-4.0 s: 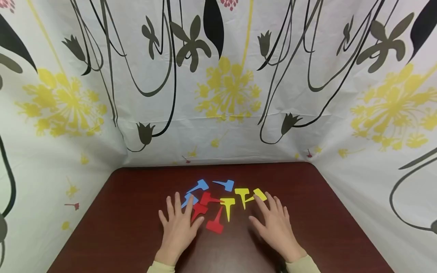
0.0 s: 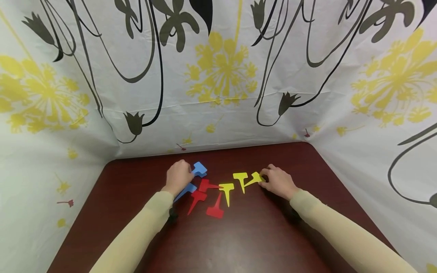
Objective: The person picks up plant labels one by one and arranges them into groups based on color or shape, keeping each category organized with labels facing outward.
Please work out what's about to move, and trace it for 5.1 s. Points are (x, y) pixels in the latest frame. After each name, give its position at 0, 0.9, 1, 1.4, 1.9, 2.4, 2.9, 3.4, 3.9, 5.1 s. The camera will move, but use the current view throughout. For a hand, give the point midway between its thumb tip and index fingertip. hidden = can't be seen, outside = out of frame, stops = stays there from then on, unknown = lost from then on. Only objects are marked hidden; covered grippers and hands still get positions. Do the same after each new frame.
blue T-shaped plant label: (197, 169) (157, 198) (153, 201) (146, 210) (140, 218) (138, 215) (138, 214) stops
left hand: (193, 176) (153, 210) (150, 214) (144, 223) (139, 233) (137, 232) (138, 230) (145, 203) (170, 177) (195, 177)

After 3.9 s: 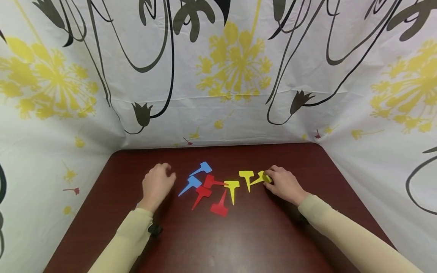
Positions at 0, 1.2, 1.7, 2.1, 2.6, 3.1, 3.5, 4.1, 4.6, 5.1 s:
blue T-shaped plant label: (203, 168) (203, 168) (205, 169) (205, 168) (200, 166) (187, 175) (180, 183) (168, 198) (164, 210) (162, 208)
left hand: (176, 172) (202, 173) (204, 173) (202, 173) (197, 174) (186, 183) (178, 193) (164, 210) (160, 223) (158, 221)

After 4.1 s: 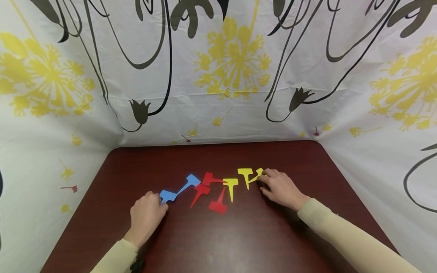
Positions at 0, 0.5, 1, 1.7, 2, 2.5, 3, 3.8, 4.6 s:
blue T-shaped plant label: (167, 196) (162, 208) (161, 205) (161, 205) (160, 205) (161, 205) (160, 203) stops
left hand: (163, 208) (158, 221) (157, 219) (158, 219) (158, 219) (158, 217) (175, 195) (193, 185) (193, 187)
right hand: (263, 184) (263, 185) (262, 185) (261, 185) (262, 185) (261, 184) (260, 183) (243, 182) (238, 182)

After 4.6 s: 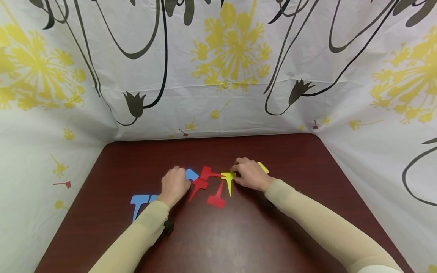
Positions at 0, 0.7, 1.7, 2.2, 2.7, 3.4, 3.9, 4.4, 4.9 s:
blue T-shaped plant label: (191, 175) (189, 174) (178, 193) (177, 198) (175, 201) stops
left hand: (191, 182) (188, 182) (177, 204) (176, 210) (174, 213) (176, 213) (173, 209) (147, 199) (144, 204)
right hand: (236, 176) (237, 177) (237, 176) (237, 176) (238, 176) (237, 177) (238, 176) (224, 176) (212, 184)

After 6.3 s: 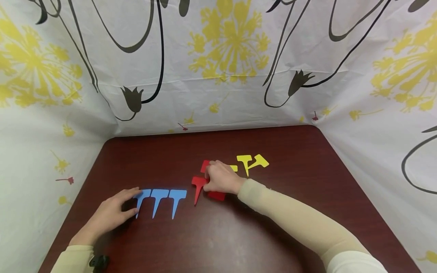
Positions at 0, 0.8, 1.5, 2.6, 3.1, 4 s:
red T-shaped plant label: (199, 184) (194, 196) stops
red T-shaped plant label: (216, 195) hidden hidden (217, 192) (216, 191) (215, 184)
right hand: (211, 185) (206, 196) (206, 195) (222, 183) (225, 183) (229, 186)

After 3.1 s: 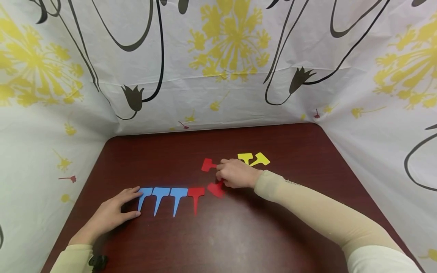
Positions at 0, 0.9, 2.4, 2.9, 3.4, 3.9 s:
right hand: (226, 181) (230, 184) (224, 205) (221, 206) (221, 206) (224, 185)

